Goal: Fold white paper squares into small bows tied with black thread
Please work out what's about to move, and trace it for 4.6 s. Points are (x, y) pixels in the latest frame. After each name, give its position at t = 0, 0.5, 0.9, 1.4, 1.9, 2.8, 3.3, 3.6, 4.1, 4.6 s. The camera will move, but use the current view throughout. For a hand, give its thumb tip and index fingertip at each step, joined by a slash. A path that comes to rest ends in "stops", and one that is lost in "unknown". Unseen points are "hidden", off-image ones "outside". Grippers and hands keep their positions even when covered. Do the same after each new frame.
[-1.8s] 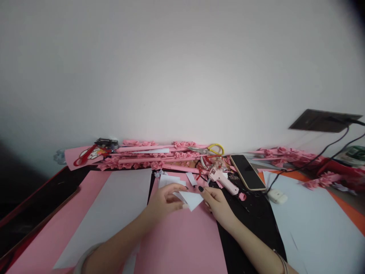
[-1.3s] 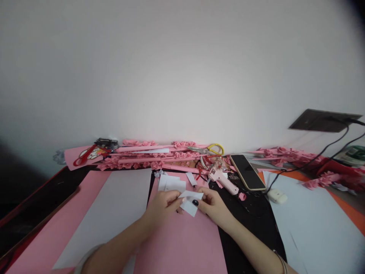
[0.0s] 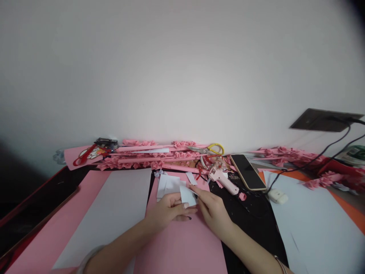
left hand: (191, 204)/(196, 198) (192, 204)/(194, 202) (192, 205)/(196, 204) (192, 204)/(196, 200) (191, 201)/(195, 197) (190, 199)/(194, 193) stops
right hand: (200, 199)/(189, 186) (198, 197)/(192, 191) (199, 195)/(193, 191) (200, 200)/(190, 185) (200, 199)/(188, 186) (203, 199)/(193, 183) (197, 200)/(184, 189) (195, 200)/(183, 191) (197, 204)/(183, 191) (199, 202)/(189, 185)

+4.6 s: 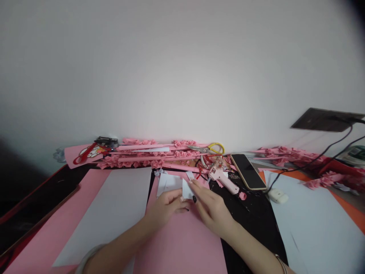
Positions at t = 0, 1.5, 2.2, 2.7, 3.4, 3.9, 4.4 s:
small creased white paper square: (188, 191) (193, 204) (189, 197) (194, 211) (196, 226) (186, 196) (187, 196)
left hand: (188, 196)/(195, 190) (191, 205)/(188, 215) (187, 197)/(182, 206) (191, 209)/(186, 218) (193, 222)/(186, 231) (186, 196)/(180, 205) (187, 195)/(183, 205)
right hand: (199, 201)/(189, 184) (193, 199)/(199, 211) (193, 196)/(199, 215) (190, 207)/(197, 212) (194, 203)/(203, 216) (189, 213)/(187, 185) (194, 199)/(184, 191)

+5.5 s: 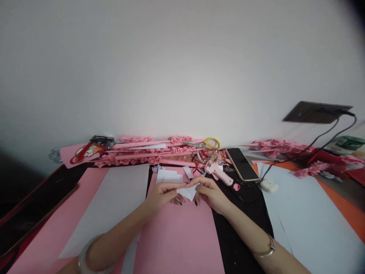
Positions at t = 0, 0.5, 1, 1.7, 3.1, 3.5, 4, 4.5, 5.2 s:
small creased white paper square: (189, 192) (185, 198) (187, 199) (188, 196) (185, 193) stops
left hand: (181, 190)/(187, 185) (182, 195)/(186, 191) (183, 194)/(173, 199) (184, 197)/(182, 206) (177, 188)/(182, 188) (182, 189)/(183, 184) (181, 191)/(186, 186) stops
right hand: (195, 188)/(190, 187) (185, 195)/(187, 195) (190, 187)/(199, 199) (193, 184)/(199, 195) (196, 188)/(189, 191) (190, 189)/(186, 182) stops

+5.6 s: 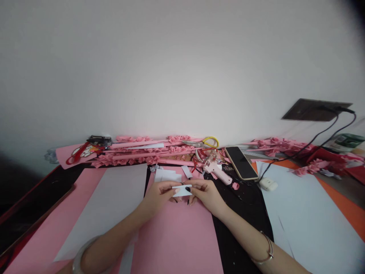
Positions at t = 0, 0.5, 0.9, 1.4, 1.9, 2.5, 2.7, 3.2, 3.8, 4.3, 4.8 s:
small creased white paper square: (182, 191) (182, 191) (182, 191) (182, 192) (182, 197) (184, 202) (184, 199) (182, 202) (183, 195) (183, 195) (183, 191)
left hand: (179, 190)/(184, 184) (179, 189)/(184, 183) (179, 189)/(184, 184) (180, 192)/(183, 190) (181, 196)/(181, 200) (182, 202)/(180, 206) (182, 199)/(179, 202) (181, 195)/(177, 204) (179, 192)/(173, 190) (184, 201)/(185, 190) (182, 193)/(183, 189)
right hand: (188, 190)/(183, 184) (188, 187)/(183, 184) (188, 188)/(182, 184) (187, 191)/(182, 187) (186, 194)/(184, 196) (186, 195)/(201, 201) (188, 190)/(198, 197) (187, 195)/(193, 206) (188, 188)/(196, 199) (188, 190)/(192, 196) (186, 193)/(188, 196)

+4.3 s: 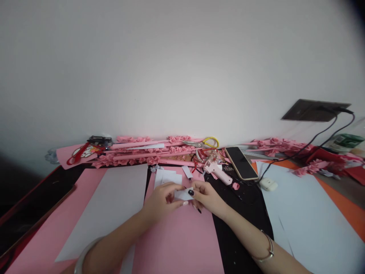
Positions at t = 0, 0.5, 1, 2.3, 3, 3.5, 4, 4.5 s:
left hand: (185, 201)/(186, 191) (183, 193)/(184, 189) (181, 187)/(182, 192) (177, 189)/(181, 190) (181, 190)/(182, 189) stops
right hand: (189, 190)/(193, 196) (187, 194)/(189, 197) (190, 186)/(191, 192) (194, 188)/(187, 189) (187, 192)/(182, 188) stops

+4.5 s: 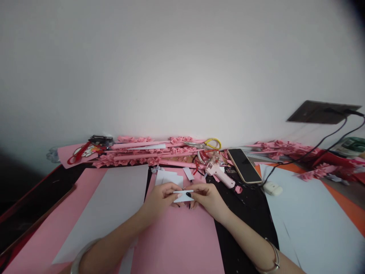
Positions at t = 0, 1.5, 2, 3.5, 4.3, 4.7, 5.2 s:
small creased white paper square: (184, 196) (183, 198) (183, 197) (183, 199) (186, 207) (184, 199) (183, 202)
left hand: (181, 194)/(183, 193) (183, 196)/(183, 197) (183, 196)/(183, 197) (182, 197)/(182, 195) (184, 206)/(186, 197) (182, 199)/(182, 193) (181, 197)/(183, 203)
right hand: (188, 194)/(183, 191) (187, 196)/(183, 194) (187, 196)/(183, 194) (187, 196)/(185, 194) (188, 201)/(199, 207) (193, 189)/(200, 198) (190, 198)/(193, 211)

